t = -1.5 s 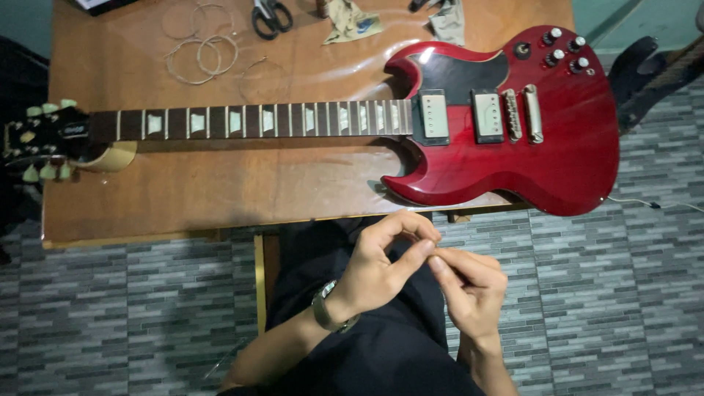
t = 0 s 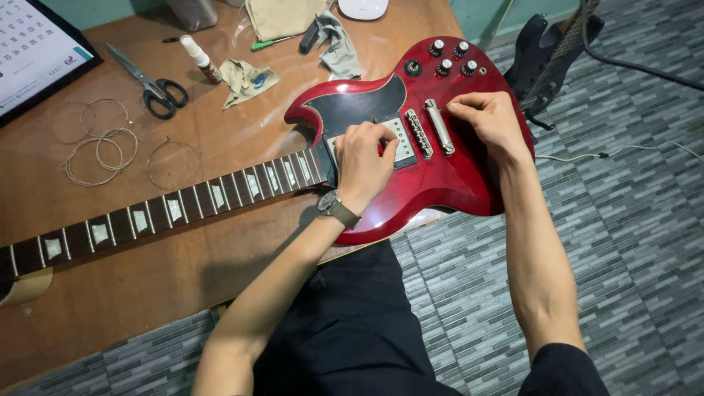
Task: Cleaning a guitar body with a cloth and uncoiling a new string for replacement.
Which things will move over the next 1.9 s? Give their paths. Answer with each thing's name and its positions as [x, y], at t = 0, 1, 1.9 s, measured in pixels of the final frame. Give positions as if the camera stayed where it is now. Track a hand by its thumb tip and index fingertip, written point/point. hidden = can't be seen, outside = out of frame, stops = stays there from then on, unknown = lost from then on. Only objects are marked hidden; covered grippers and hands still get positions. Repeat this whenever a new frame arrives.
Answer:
thin metal guitar string: [418, 119] [434, 104] [348, 114]
left hand: [394, 144]/[394, 144] [426, 116]/[423, 110] [252, 128]/[252, 122]
right hand: [447, 106]/[449, 102] [446, 118]/[433, 106] [449, 116]/[445, 108]

